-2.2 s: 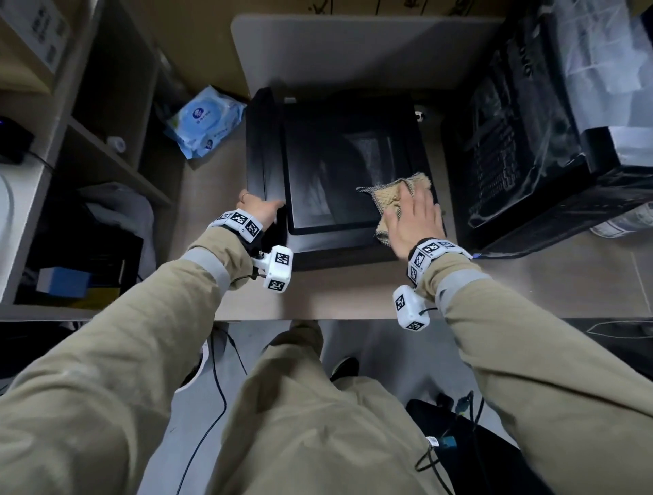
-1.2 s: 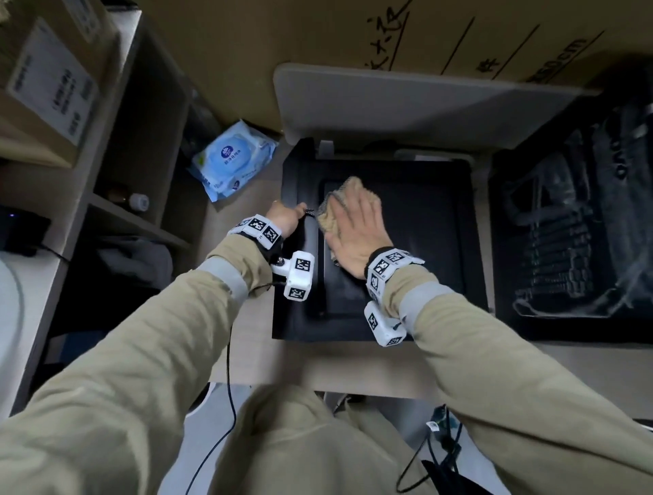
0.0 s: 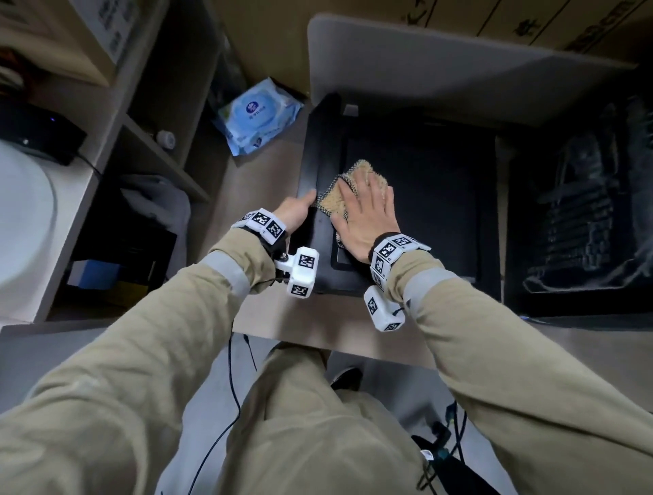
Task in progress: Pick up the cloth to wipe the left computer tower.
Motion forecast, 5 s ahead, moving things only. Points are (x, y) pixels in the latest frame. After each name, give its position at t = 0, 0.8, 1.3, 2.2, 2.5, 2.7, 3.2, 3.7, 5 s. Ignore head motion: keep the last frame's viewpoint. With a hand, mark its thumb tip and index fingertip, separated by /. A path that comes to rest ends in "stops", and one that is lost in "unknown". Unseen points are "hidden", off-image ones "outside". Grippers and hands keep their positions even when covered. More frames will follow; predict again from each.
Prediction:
tan woven cloth: (349, 190) (394, 161) (375, 234) (402, 151) (388, 140) (384, 141) (293, 207) (266, 177) (279, 134)
left hand: (317, 183)/(302, 207) (318, 162)/(301, 167) (310, 219)/(293, 214) (317, 145)/(300, 170) (314, 145)/(301, 171) (311, 143)/(299, 170) (281, 181)/(280, 187) (262, 154)/(267, 161) (308, 163)/(303, 141)
right hand: (336, 213)/(344, 180) (382, 175)/(393, 148) (362, 253)/(373, 220) (383, 165)/(400, 140) (375, 152)/(389, 129) (374, 153)/(386, 128) (291, 178)/(290, 165) (282, 127)/(287, 112) (302, 70)/(321, 69)

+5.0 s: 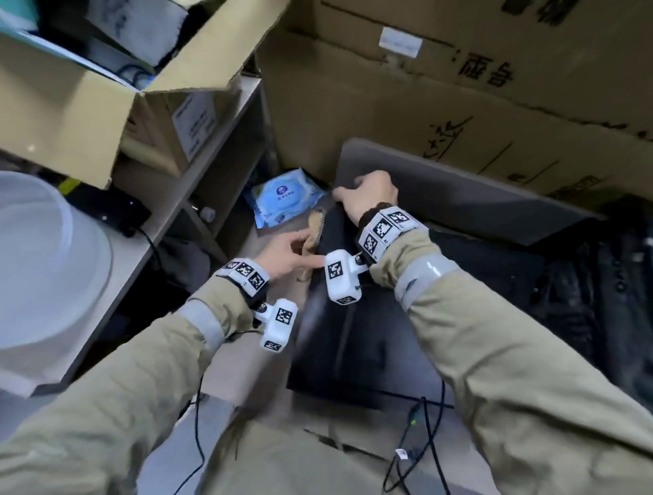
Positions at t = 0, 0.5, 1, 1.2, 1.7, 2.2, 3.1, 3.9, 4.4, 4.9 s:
tan woven cloth: (312, 235) (295, 280) (292, 331) hidden hidden hidden (261, 359) (334, 337) (381, 355) (394, 359)
black computer tower with side vent: (418, 311) (419, 347) (410, 380) (416, 390) (387, 380) (342, 340) (346, 317) (396, 307) (420, 319) (418, 312)
left hand: (334, 264)/(330, 242) (315, 307)/(313, 286) (315, 281)/(325, 283) (331, 287)/(320, 259) (321, 318)/(330, 296) (296, 347)/(287, 310) (274, 313)/(295, 307) (361, 345)/(371, 323) (405, 364)/(421, 349) (414, 369)/(432, 354)
right hand: (340, 190)/(354, 189) (317, 247)/(354, 214) (315, 336)/(360, 301) (313, 381)/(348, 353) (307, 428)/(329, 371) (349, 420)/(324, 343) (313, 313)/(324, 361) (481, 380)/(502, 423) (497, 385)/(515, 423) (493, 390)/(495, 414)

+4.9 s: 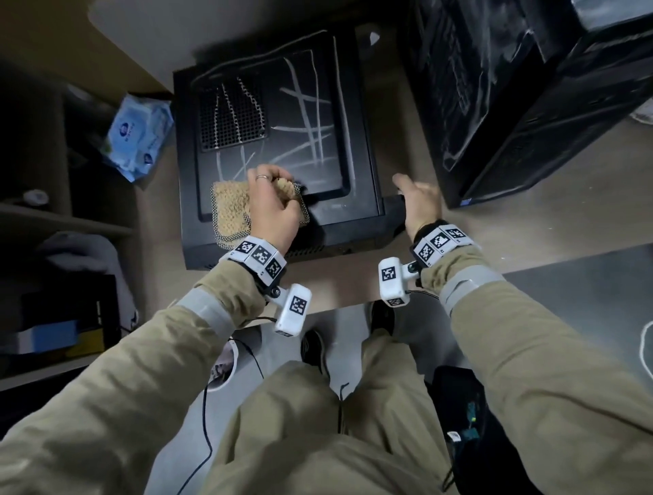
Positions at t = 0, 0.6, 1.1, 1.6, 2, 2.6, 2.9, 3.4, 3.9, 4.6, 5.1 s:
tan woven cloth: (248, 210) (336, 207) (273, 216) (188, 238) (239, 231) (316, 165) (314, 163) (224, 169) (197, 142) (184, 78) (291, 43)
left hand: (285, 207)/(287, 180) (324, 182)/(323, 165) (199, 208)/(185, 197) (166, 241)/(168, 248) (187, 205)/(179, 203) (214, 195)/(175, 199) (209, 185)/(175, 199) (161, 162)/(190, 189) (164, 130)/(167, 146) (173, 74)/(187, 87) (224, 72)/(172, 79)
right hand: (390, 176)/(403, 198) (344, 129)/(346, 112) (277, 207)/(285, 161) (174, 242)/(175, 204) (236, 228)/(239, 191) (310, 148)/(330, 107) (306, 162)/(330, 124) (205, 172)/(217, 131) (182, 143)/(186, 105) (195, 85)/(182, 49) (277, 41)/(287, 14)

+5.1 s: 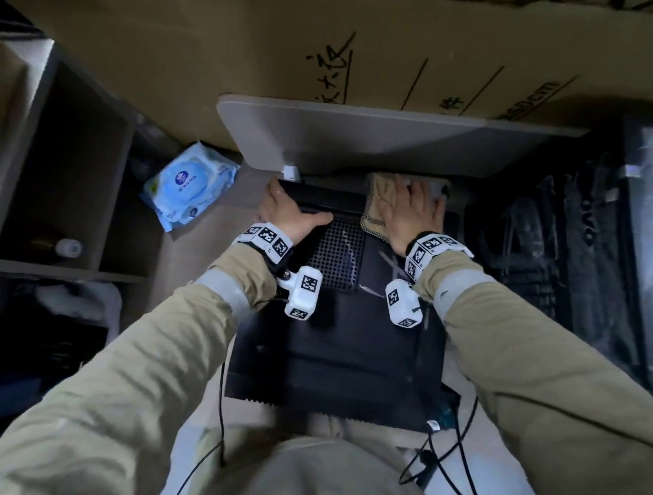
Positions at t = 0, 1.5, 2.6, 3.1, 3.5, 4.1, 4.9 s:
tan woven cloth: (396, 204) (282, 197) (397, 233) (337, 267) (347, 298) (404, 258) (408, 295)
left hand: (331, 212)/(269, 182) (277, 223)/(289, 207) (300, 262)/(268, 224) (293, 266)/(262, 224) (295, 270)/(262, 225) (300, 262)/(257, 224) (290, 271)/(269, 235)
right hand: (386, 201)/(401, 177) (284, 206)/(286, 193) (371, 235)/(396, 206) (315, 276)/(328, 237) (330, 289)/(359, 275) (397, 262)/(411, 268) (392, 299)/(422, 272)

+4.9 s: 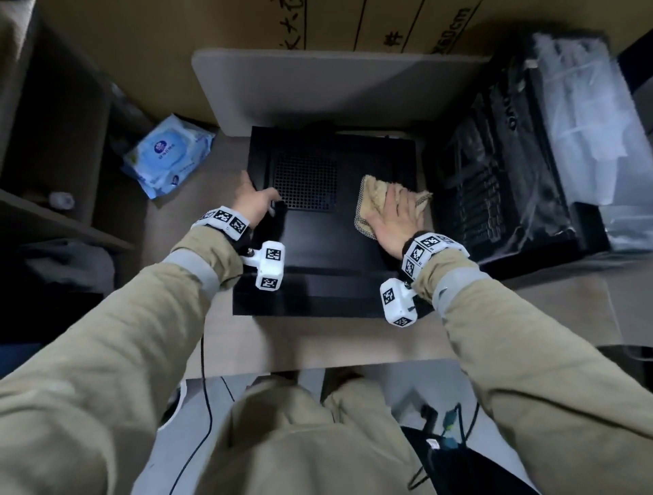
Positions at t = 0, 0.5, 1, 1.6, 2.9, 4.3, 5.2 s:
tan woven cloth: (384, 206) (376, 245) (364, 201) (272, 172) (241, 269) (368, 161) (337, 155)
left hand: (279, 198)/(254, 180) (282, 212)/(241, 182) (288, 203)/(241, 180) (256, 194)/(261, 195) (229, 269)/(238, 281) (288, 160)/(236, 155) (286, 156)/(270, 157)
right hand: (371, 210)/(393, 187) (368, 255)/(393, 229) (340, 193)/(371, 168) (249, 180)/(256, 145) (228, 313)/(225, 262) (348, 171)/(373, 144) (323, 163)/(336, 135)

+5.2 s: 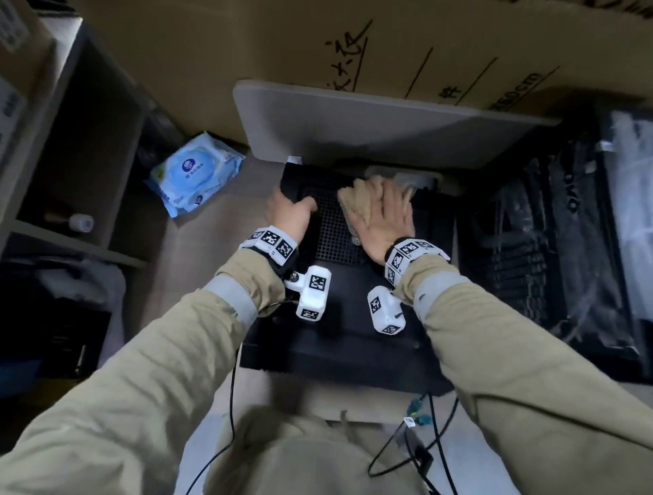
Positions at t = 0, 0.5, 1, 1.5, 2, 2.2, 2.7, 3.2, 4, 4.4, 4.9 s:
tan woven cloth: (369, 204) (399, 299) (392, 326) (353, 265) (310, 203) (350, 201) (309, 185) (287, 209) (264, 342) (328, 369) (398, 354)
left hand: (317, 204)/(299, 197) (303, 296)/(256, 273) (297, 315)/(248, 291) (273, 260)/(270, 266) (281, 215)/(280, 222) (295, 203)/(284, 213) (266, 212)/(272, 222) (254, 220)/(267, 237) (253, 345)/(249, 320) (328, 346)/(276, 295) (399, 338)/(401, 327)
right hand: (354, 211)/(371, 182) (378, 312)/(402, 278) (374, 342)/(399, 304) (318, 271)/(354, 240) (286, 219)/(296, 186) (333, 203)/(348, 176) (286, 190)/(301, 162) (265, 226)/(268, 194) (259, 358)/(248, 340) (332, 354)/(325, 344) (391, 344)/(394, 313)

